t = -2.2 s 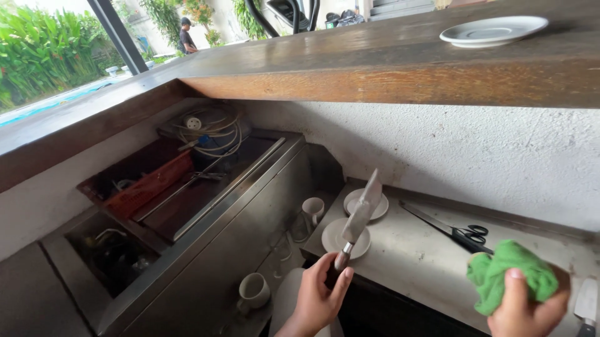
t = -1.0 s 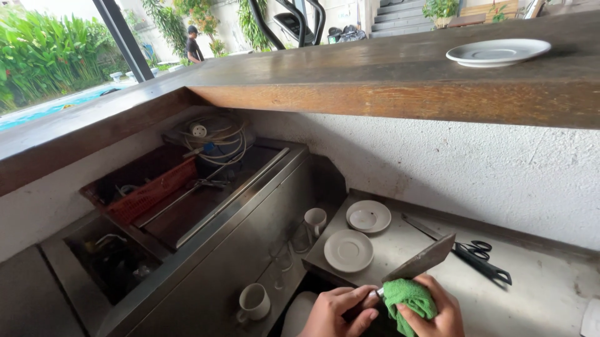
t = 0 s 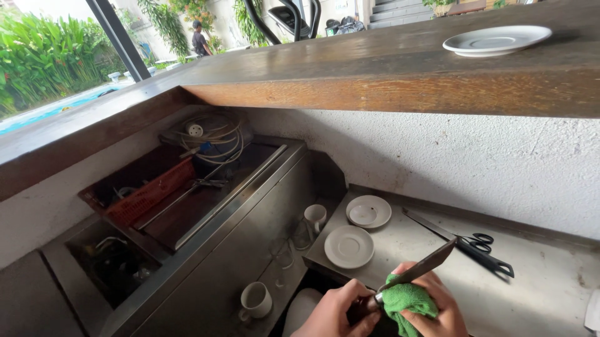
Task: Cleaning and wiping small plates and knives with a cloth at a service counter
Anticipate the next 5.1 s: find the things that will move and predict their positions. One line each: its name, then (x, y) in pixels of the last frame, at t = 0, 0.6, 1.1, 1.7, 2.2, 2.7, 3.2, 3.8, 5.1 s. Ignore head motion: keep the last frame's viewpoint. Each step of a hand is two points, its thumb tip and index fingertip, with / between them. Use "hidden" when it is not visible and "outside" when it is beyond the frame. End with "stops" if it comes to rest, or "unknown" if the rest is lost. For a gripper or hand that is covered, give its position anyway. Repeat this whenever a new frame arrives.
green cloth: (408, 302) (418, 289) (399, 291) (415, 282) (405, 301) (427, 286) (454, 274) (435, 287) (406, 290)
broad knife with wooden handle: (411, 273) (397, 270) (392, 264) (388, 262) (403, 281) (380, 259) (382, 270) (402, 288) (402, 263)
left hand: (373, 319)/(368, 305) (369, 317)/(371, 310) (366, 309)/(362, 303) (371, 297)/(368, 297) (374, 312)/(358, 323) (363, 294)/(357, 303) (362, 303)/(354, 313) (375, 319)/(363, 331) (376, 312)/(381, 308)
right hand: (401, 312)/(395, 287) (407, 287)/(414, 275) (389, 293)/(397, 275) (414, 276)/(415, 258) (407, 303)/(394, 280) (428, 299)/(428, 267) (449, 272)/(464, 265) (427, 286)/(426, 255) (398, 296)/(412, 272)

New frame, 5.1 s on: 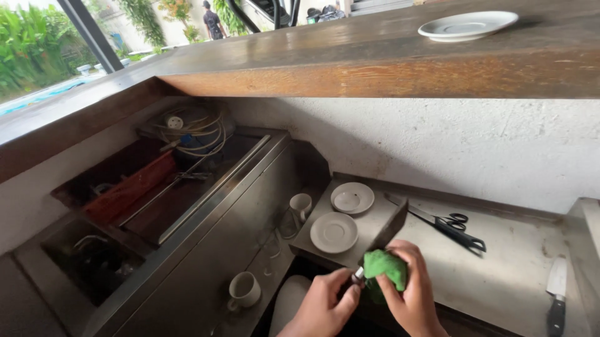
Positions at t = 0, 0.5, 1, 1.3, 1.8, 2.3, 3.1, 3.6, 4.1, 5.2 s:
green cloth: (384, 269) (388, 261) (391, 266) (402, 265) (416, 258) (467, 250) (424, 254) (445, 312) outside outside
broad knife with wooden handle: (380, 243) (376, 244) (375, 251) (359, 241) (373, 254) (366, 262) (380, 258) (362, 226) (355, 232) (451, 255)
left hand: (356, 292)/(361, 288) (355, 294)/(362, 288) (356, 302)/(362, 296) (344, 287)/(351, 283) (354, 299)/(359, 283) (342, 294)/(342, 275) (350, 289)/(352, 268) (347, 271)/(344, 254) (342, 277)/(339, 260) (415, 277)/(422, 270)
right hand: (377, 276)/(390, 252) (389, 265)/(396, 245) (386, 270)/(396, 254) (399, 267)/(411, 252) (420, 244)/(418, 237) (481, 244)/(468, 236) (426, 250)/(435, 239) (443, 290)/(450, 283) outside outside

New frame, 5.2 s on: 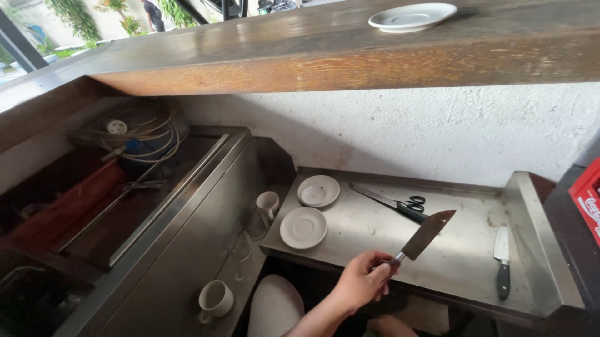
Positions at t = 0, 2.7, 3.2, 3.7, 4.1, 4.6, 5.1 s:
green cloth: (372, 333) outside (473, 327) (467, 299) (500, 300) outside outside
broad knife with wooden handle: (417, 243) (475, 266) stops
long serrated knife with black handle: (397, 206) (363, 237) (381, 262) (396, 287) (400, 299) (411, 309) (396, 281)
left hand: (386, 267)/(392, 260) (390, 268)/(382, 245) (407, 290)/(423, 289) (424, 327)/(435, 335) outside outside (416, 336)/(421, 318)
right hand: outside/(368, 331) outside outside/(497, 319) (469, 311)/(469, 294) (502, 295)/(506, 282) outside outside

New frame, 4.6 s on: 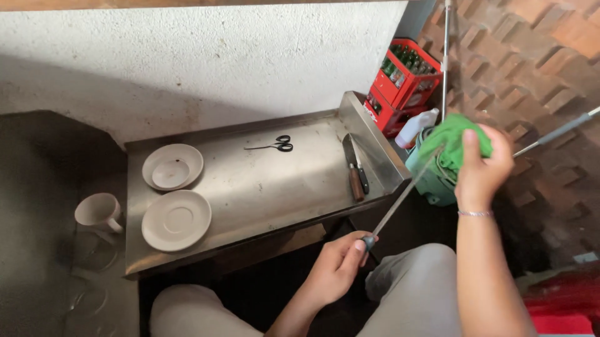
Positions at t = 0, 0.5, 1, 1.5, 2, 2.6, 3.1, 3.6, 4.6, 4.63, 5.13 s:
green cloth: (454, 140) (374, 235) (385, 225) (425, 213) (436, 193) (381, 235) (379, 235) (413, 207) (396, 209) (406, 205) (337, 280)
long serrated knife with black handle: (386, 219) (356, 209) (371, 224) (366, 216) (373, 231) (367, 213) (376, 214) (369, 218) (368, 223) (370, 224) (300, 181)
left hand: (361, 245)/(374, 242) (351, 244)/(347, 227) (361, 254)/(361, 234) (354, 249)/(354, 236) (358, 260)/(358, 241) (347, 246)/(351, 221) (345, 245)/(352, 232) (344, 238)/(346, 234) (352, 246)/(354, 227) (354, 248)/(357, 229) (291, 207)/(293, 194)
right hand: (466, 141)/(474, 133) (376, 242)/(382, 229) (383, 229)/(391, 221) (429, 222)/(440, 215) (442, 178)/(453, 171) (386, 230)/(396, 220) (385, 224)/(391, 215) (419, 191)/(429, 184) (405, 206)/(409, 196) (414, 199)/(419, 190) (333, 266)/(335, 260)

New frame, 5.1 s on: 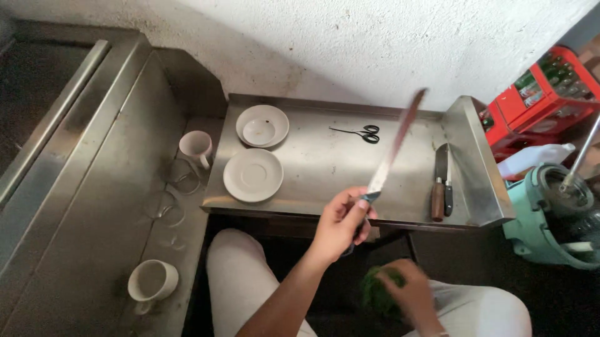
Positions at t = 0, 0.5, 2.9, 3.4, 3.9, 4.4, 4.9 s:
green cloth: (380, 292) (364, 298) hidden hidden (367, 304) stops
long serrated knife with black handle: (379, 180) (365, 176) (437, 178) stops
left hand: (364, 204)/(370, 192) (348, 200)/(356, 190) (263, 188)/(271, 190) (228, 188)/(215, 179) (231, 189)/(221, 183) (234, 180)/(217, 185) (239, 178)/(229, 172)
right hand: (380, 277)/(385, 272) (361, 301)/(362, 292) unknown

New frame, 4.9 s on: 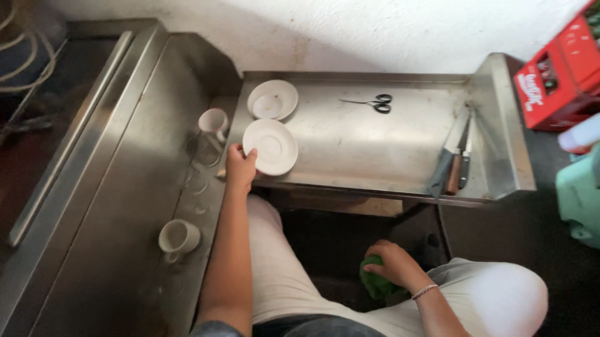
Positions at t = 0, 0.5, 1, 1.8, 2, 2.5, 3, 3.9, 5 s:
green cloth: (378, 279) (451, 265) (375, 216) (387, 211) (383, 217) (395, 214) (389, 209) (422, 220) (360, 253)
white saucer: (270, 147) (366, 190) (389, 221) (387, 223) (385, 219) (383, 223) (383, 225) (380, 237) (331, 207)
left hand: (254, 152)/(245, 146) (342, 211)/(357, 180) (358, 213)/(383, 203) (355, 210)/(381, 201) (358, 210)/(378, 199) (355, 211)/(378, 202) (357, 210)/(380, 199) (362, 213)/(374, 209) (334, 193)/(334, 184)
right hand: (369, 270)/(369, 261) (465, 254)/(452, 237) (359, 234)/(370, 204) (375, 225)/(382, 200) (387, 232)/(385, 207) (394, 223)/(392, 202) (392, 219)/(388, 197) (410, 230)/(417, 206) (365, 244)/(354, 231)

